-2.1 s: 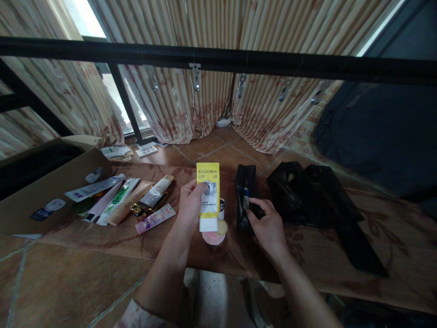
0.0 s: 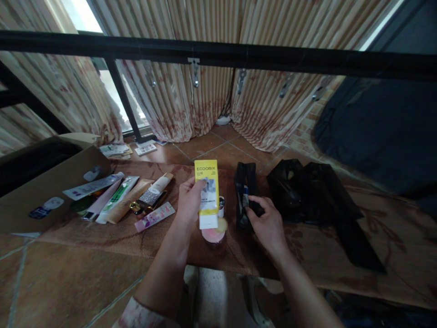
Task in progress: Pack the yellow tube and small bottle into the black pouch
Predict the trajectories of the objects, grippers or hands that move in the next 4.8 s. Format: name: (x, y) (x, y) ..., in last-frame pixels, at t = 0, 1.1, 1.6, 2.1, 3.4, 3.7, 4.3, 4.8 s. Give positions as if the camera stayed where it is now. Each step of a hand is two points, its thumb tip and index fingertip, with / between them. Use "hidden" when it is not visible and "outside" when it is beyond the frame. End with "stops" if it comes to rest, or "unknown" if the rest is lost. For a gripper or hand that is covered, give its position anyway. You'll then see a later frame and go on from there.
yellow tube with white cap: (207, 193) (207, 193) (204, 190) (192, 187) (203, 188) (205, 190) stops
left hand: (209, 182)/(210, 182) (209, 182)/(209, 181) (208, 180)/(206, 182) (195, 176)/(197, 170) (188, 165)/(220, 178) (193, 166)/(223, 183) (196, 168)/(224, 183) (197, 168)/(226, 184)

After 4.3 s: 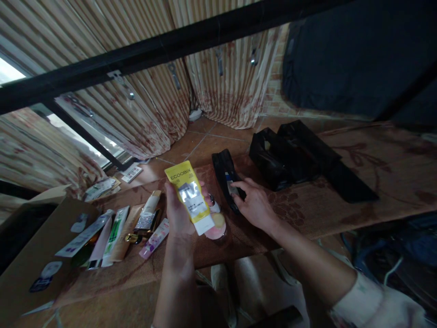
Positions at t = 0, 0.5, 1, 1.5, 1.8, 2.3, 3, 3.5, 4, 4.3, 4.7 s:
yellow tube with white cap: (190, 197) (191, 198) (192, 197) (193, 197) (192, 196) (192, 196) (218, 230) (218, 230) (214, 249) (206, 248) (167, 204)
left hand: (168, 181)/(200, 184) (168, 181)/(203, 184) (170, 180)/(205, 184) (177, 182)/(205, 183) (180, 185)/(204, 182) (180, 186)/(199, 183) (179, 189)/(183, 188) (187, 197)/(189, 192) (196, 245)/(198, 235) (186, 250)/(188, 241) (166, 212)/(161, 207)

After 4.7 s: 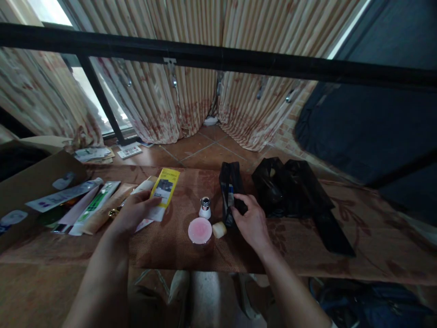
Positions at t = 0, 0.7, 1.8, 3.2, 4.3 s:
yellow tube with white cap: (163, 193) (184, 184) (238, 192) (231, 193) (231, 193)
small white bottle with silver cap: (205, 209) (205, 209) (205, 209) hidden (208, 200)
left hand: (162, 200)/(159, 193) (182, 182)/(181, 184) (236, 181)/(234, 174) unknown
right hand: (233, 206)/(233, 197) (231, 206)/(232, 196) (236, 215)/(240, 189) unknown

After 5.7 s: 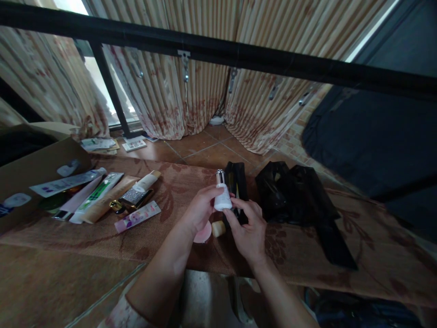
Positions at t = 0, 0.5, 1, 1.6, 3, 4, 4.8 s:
small white bottle with silver cap: (222, 192) (224, 189) (218, 193) (215, 191) (218, 191) (213, 199) (212, 200)
left hand: (226, 191)/(230, 190) (227, 191)/(229, 187) (216, 182)/(222, 186) (212, 180)/(217, 185) (221, 194)/(225, 187) (209, 174)/(222, 193) (211, 177)/(219, 192)
right hand: (226, 211)/(229, 202) (229, 208)/(231, 201) (240, 205)/(238, 199) (249, 204)/(246, 196) (248, 204)/(242, 198) stops

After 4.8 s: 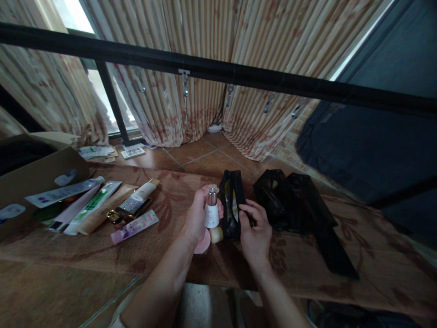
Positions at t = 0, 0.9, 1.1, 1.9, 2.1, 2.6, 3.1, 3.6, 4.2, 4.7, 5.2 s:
left hand: (210, 186)/(218, 201) (208, 186)/(214, 211) (208, 186)/(217, 211) (208, 187)/(214, 210) (206, 186)/(215, 209) (207, 186)/(215, 209) (208, 186)/(218, 211) (208, 188)/(213, 209) (204, 181)/(217, 210) (204, 183)/(213, 208) (203, 188)/(209, 208)

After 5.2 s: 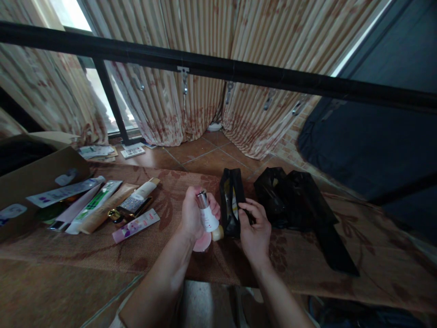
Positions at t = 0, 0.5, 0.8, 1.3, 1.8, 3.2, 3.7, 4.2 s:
small white bottle with silver cap: (207, 213) (206, 211) (206, 201) (217, 191) (232, 195) (233, 198) stops
small pale yellow jar: (218, 234) (218, 234) (218, 234) (218, 234) (218, 234) (218, 234) (218, 230) (218, 224)
left hand: (203, 187)/(209, 206) (193, 185)/(203, 200) (186, 179)/(205, 188) (221, 193)/(217, 179) (238, 198)/(234, 191) (217, 194)/(218, 191) (219, 239)/(218, 232) (219, 231)/(223, 222)

